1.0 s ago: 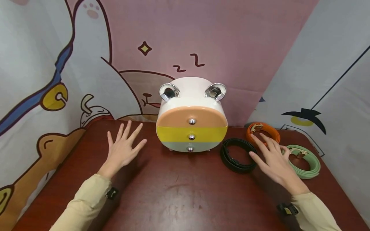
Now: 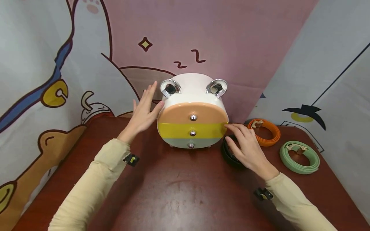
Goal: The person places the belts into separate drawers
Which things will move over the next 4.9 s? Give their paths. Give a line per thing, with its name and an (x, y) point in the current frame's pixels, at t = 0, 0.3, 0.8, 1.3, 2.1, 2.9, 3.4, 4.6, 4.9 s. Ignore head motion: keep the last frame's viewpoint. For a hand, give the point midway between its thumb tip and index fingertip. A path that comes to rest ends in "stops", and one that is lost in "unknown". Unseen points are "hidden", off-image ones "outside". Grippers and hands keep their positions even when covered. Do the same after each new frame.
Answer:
orange top drawer: (193, 114) (193, 114) (193, 114) (193, 114) (192, 113) (194, 118) (195, 120) (193, 125) (194, 127)
left hand: (164, 91) (172, 83) (182, 86) (182, 87) (181, 90) (179, 88) stops
right hand: (230, 132) (222, 130) (209, 129) (201, 122) (196, 118) (198, 125) (199, 128) (196, 138) (197, 141)

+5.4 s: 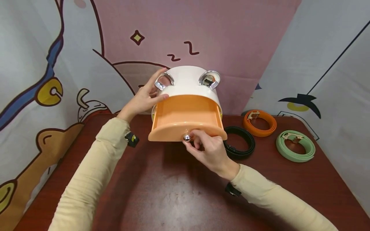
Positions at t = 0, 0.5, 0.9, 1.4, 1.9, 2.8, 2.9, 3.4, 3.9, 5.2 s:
left hand: (171, 83) (171, 82) (171, 82) (171, 83) (170, 82) (170, 80) (170, 78) (175, 73) (175, 78) (175, 82)
right hand: (191, 140) (191, 146) (191, 148) (190, 153) (190, 151) (196, 148) (199, 145) (209, 140) (221, 133) (240, 122)

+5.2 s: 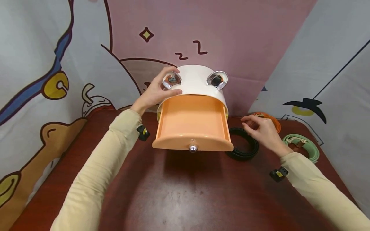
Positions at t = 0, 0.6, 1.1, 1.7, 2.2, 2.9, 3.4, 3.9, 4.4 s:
coiled black belt: (243, 144) (243, 144) (243, 144) (243, 144) (242, 144) (242, 143) (243, 143) (242, 141) (243, 135)
right hand: (246, 123) (251, 130) (255, 132) (255, 135) (254, 137) (255, 136) (256, 136) (256, 134) (261, 130)

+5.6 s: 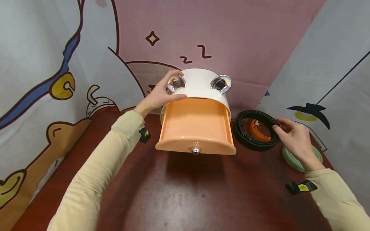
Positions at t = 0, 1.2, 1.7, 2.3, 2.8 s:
coiled black belt: (257, 130) (258, 125) (255, 121) (244, 118) (226, 116)
right hand: (279, 122) (282, 114) (278, 108) (266, 103) (247, 102)

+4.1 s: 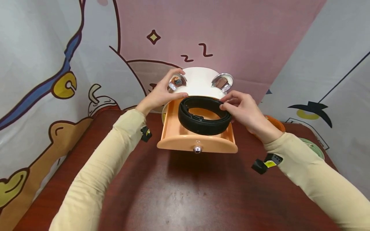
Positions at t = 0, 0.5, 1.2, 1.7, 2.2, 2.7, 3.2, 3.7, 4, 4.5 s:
orange top drawer: (194, 137) (194, 137) (194, 137) (194, 137) (194, 137) (194, 137) (194, 137) (194, 137) (194, 137) (200, 127)
right hand: (225, 105) (221, 106) (219, 110) (223, 110) (222, 116) (218, 125) (220, 132) (216, 144) (210, 151) (201, 154)

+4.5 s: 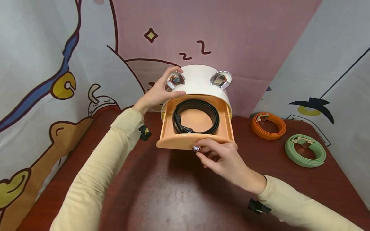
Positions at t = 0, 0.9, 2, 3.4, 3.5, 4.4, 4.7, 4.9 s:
orange top drawer: (197, 126) (196, 126) (195, 119) (195, 107) (195, 106) stops
right hand: (200, 152) (198, 143) (199, 129) (199, 113) stops

